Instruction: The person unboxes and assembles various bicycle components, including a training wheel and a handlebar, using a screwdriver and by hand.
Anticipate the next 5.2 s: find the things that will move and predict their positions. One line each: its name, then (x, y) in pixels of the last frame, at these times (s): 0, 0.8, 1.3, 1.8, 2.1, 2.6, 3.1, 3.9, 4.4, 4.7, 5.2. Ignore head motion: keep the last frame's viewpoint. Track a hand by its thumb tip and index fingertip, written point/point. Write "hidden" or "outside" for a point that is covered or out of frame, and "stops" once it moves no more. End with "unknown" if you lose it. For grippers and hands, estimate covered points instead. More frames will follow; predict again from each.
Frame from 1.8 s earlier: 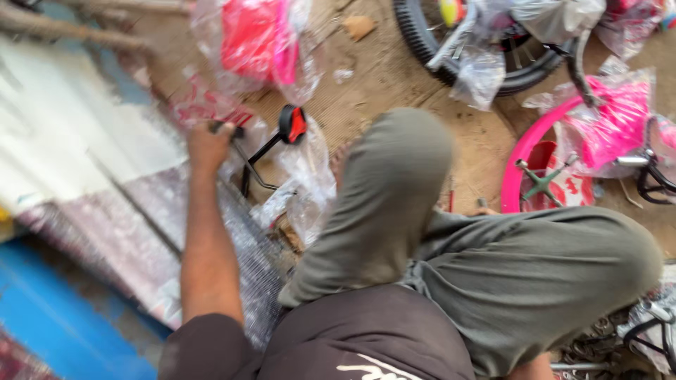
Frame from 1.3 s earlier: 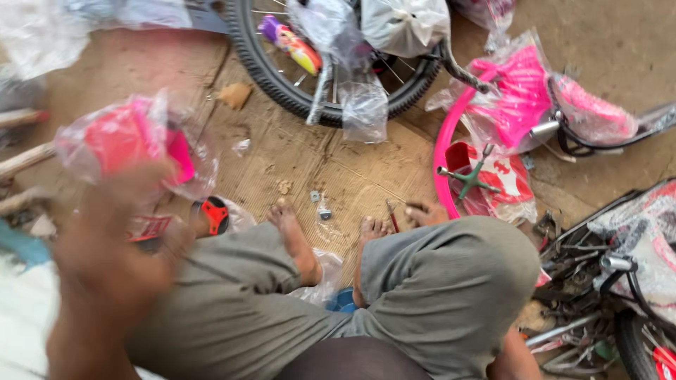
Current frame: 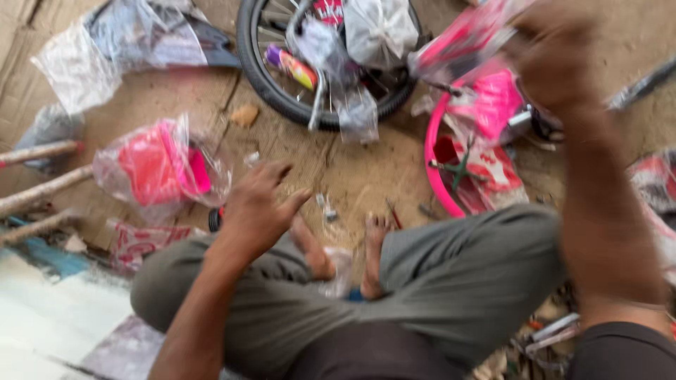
clear plastic parts bag with red print: (465, 44) (337, 243) (320, 205) (337, 196) (310, 185) (304, 206) (279, 209) (290, 216) (306, 210) (303, 210) (324, 226)
left hand: (307, 195)/(290, 165) (333, 233)/(330, 191) (333, 176)/(328, 168) (341, 189)/(320, 144) (310, 167)/(279, 130) (312, 182)/(303, 169) (312, 186)/(303, 175) (315, 203)/(307, 215) (321, 204)/(314, 199) (319, 189)/(317, 195) (294, 200)/(280, 167)
right hand: (516, 85)/(522, 69) (327, 217)/(333, 211) (346, 196)/(347, 189) (376, 174)/(380, 173) (343, 179)/(347, 165) (355, 190)/(366, 181) (315, 206)/(313, 197) (316, 229)/(311, 218) (348, 181)/(358, 154) (324, 208)/(323, 177) (353, 165)/(348, 159)

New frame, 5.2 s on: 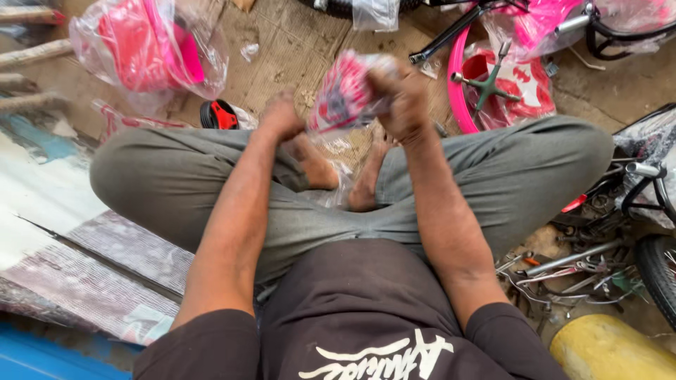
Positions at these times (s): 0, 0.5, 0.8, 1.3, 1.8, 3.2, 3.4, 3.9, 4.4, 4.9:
clear plastic parts bag with red print: (346, 95) (353, 94) (348, 121) (360, 119) (347, 100) (332, 64) (344, 82) (385, 55) (31, 78) hidden
left hand: (308, 122)/(295, 88) (325, 93)/(327, 90) (305, 79)/(303, 69) (317, 84)/(305, 103) (343, 74)/(338, 82) (306, 71)/(315, 48) (332, 85)/(326, 45) (237, 10)/(232, 25) (130, 85)/(99, 61) (209, 192)/(200, 187)
right hand: (374, 69)/(370, 64) (383, 83)/(391, 67) (340, 116)/(330, 92) (331, 119)/(327, 115) (373, 108)/(366, 101) (351, 82)/(358, 36) (353, 99)/(358, 38) (418, 70)/(419, 60) (429, 58)/(430, 53) (410, 98)/(422, 74)

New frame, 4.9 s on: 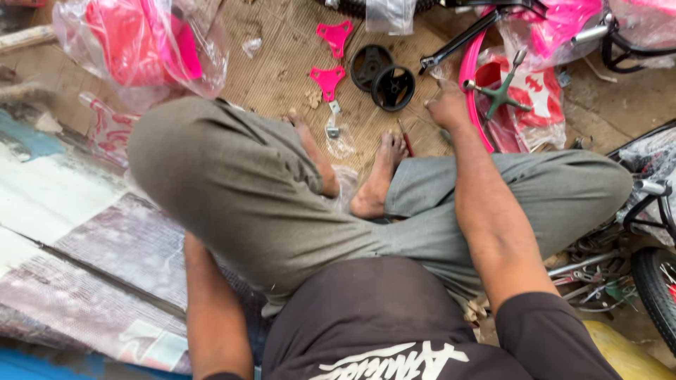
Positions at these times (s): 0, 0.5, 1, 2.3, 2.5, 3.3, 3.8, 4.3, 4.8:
small clear hardware packet: hidden hidden (416, 105) (405, 98) (408, 107) (402, 100) (409, 100) (401, 97) (403, 105)
left hand: (212, 189)/(202, 182) (174, 76)/(146, 40) (402, 104)/(407, 78) (409, 104)/(407, 95) (407, 109)/(406, 102) (398, 91)/(397, 99) (404, 106)/(399, 110) (397, 102)/(394, 97) (394, 96)/(398, 90)
right hand: (426, 102)/(441, 78) (442, 94)/(441, 89) (434, 96)/(430, 82) (422, 105)/(417, 109) (429, 101)/(425, 102) (403, 106)/(412, 97) (431, 92)/(434, 96) (409, 103)/(410, 95) (421, 93)/(402, 96)

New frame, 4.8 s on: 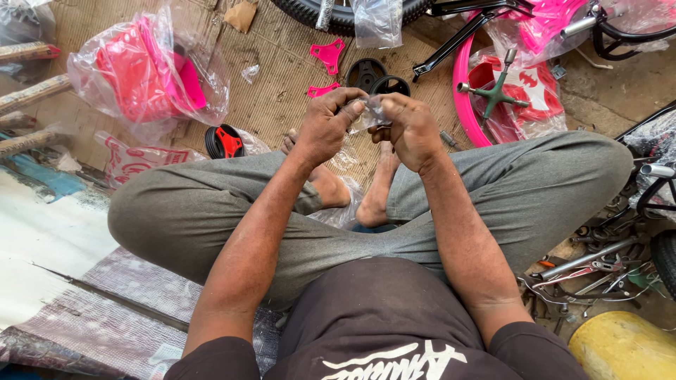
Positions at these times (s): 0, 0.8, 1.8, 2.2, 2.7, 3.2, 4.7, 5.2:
black metal training wheel bracket: (452, 44) (452, 44) (452, 44) (452, 44) (452, 44) (452, 44) (461, 29) (478, 11)
small clear hardware packet: (373, 111) (360, 98) (369, 97) (371, 101) (367, 99) (367, 102) (281, 49) (285, 52)
left hand: (363, 104)/(367, 97) (354, 95)/(350, 83) (371, 112)/(369, 107) (362, 106)/(364, 107) (368, 112)/(368, 109) (354, 92)/(354, 87) (271, 49)/(262, 48) (310, 55)/(301, 45)
right hand: (388, 98)/(371, 103) (370, 104)/(363, 106) (376, 98)/(379, 106) (371, 108)/(380, 110) (380, 102)/(380, 97) (386, 98)/(374, 91) (439, 42)/(447, 45) (462, 15)/(468, 7)

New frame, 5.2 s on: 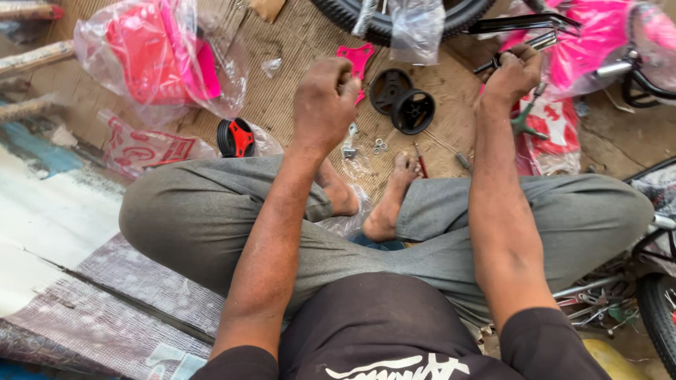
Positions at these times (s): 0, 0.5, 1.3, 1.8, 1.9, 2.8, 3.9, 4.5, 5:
black metal training wheel bracket: (518, 53) (374, 114) (371, 162) (356, 162) (358, 162) (351, 157) (343, 164) (349, 163) (364, 147)
black plastic training wheel: (413, 111) (413, 111) (413, 111) (413, 111) (413, 111) (424, 92) (388, 81) (398, 75) (395, 47)
left hand: (356, 81)/(348, 70) (412, 108)/(419, 99) (417, 122)/(403, 126) (417, 129)/(404, 134) (418, 130)/(410, 135) (394, 117)/(386, 115) (390, 110)/(388, 104) (390, 102)/(394, 84) (394, 98)/(394, 85)
right hand: (504, 56)/(512, 50) (441, 111)/(430, 109) (389, 133)/(392, 126) (438, 89)/(433, 86) (437, 89)/(432, 85) (422, 79)/(442, 63) (387, 114)/(404, 86) (428, 70)/(443, 46) (392, 137)/(389, 129)

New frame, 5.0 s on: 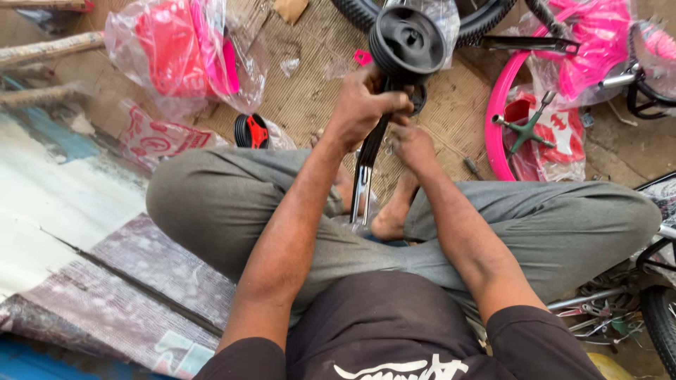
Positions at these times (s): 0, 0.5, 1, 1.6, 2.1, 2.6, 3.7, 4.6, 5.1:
black metal training wheel bracket: (372, 142) (359, 156) (339, 134) (336, 130) (360, 152) (362, 153) (335, 138) (344, 151) (372, 173)
black plastic training wheel: (408, 44) (414, 58) (431, 86) (421, 77) (416, 72) (420, 84) (433, 110) (438, 112) (441, 120)
small metal nut: hidden hidden hidden hidden hidden hidden (445, 111) (451, 111) (479, 112)
left hand: (404, 95)/(404, 82) (409, 77)/(410, 85) (428, 116)/(411, 105) (417, 97)/(407, 87) (387, 65)/(407, 100) (385, 66)/(408, 109) (431, 132)/(410, 118) (429, 118)/(414, 134) (408, 88)/(422, 136)
right hand: (395, 138)/(392, 130) (407, 122)/(413, 119) (444, 92)/(447, 81) (435, 108)/(433, 104) (398, 147)/(402, 145) (488, 83)/(488, 71) (445, 109)/(450, 104) (451, 110)/(457, 100) (489, 105)/(496, 97)

